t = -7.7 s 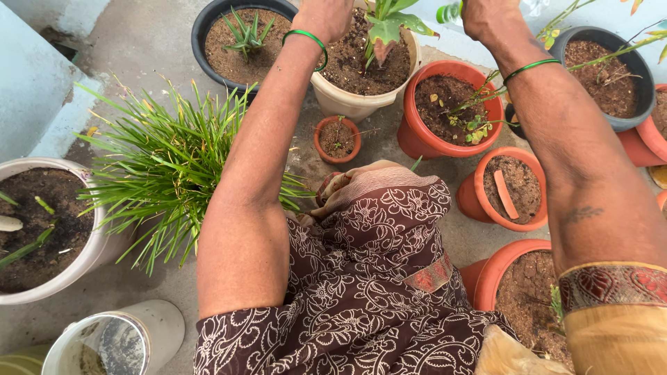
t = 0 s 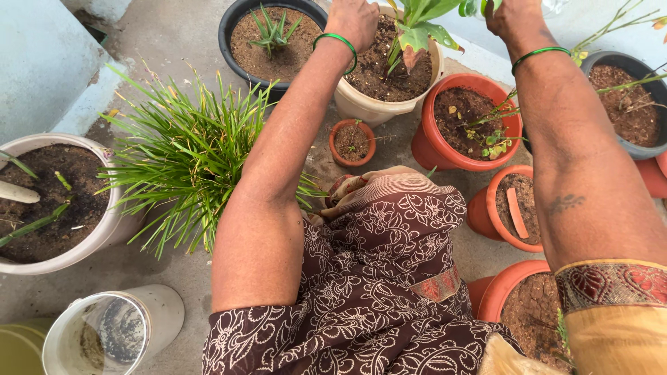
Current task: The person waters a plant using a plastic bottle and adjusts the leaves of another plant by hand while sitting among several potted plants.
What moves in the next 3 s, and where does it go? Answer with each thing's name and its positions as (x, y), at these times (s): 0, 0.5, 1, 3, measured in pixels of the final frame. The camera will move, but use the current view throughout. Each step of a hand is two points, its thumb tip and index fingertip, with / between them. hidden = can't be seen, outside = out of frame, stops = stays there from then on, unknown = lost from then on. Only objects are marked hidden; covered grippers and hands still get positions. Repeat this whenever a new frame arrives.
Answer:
left hand: (364, 22)/(364, 20) (363, 25)/(361, 22) (363, 22)/(361, 21) (349, 11)/(349, 4)

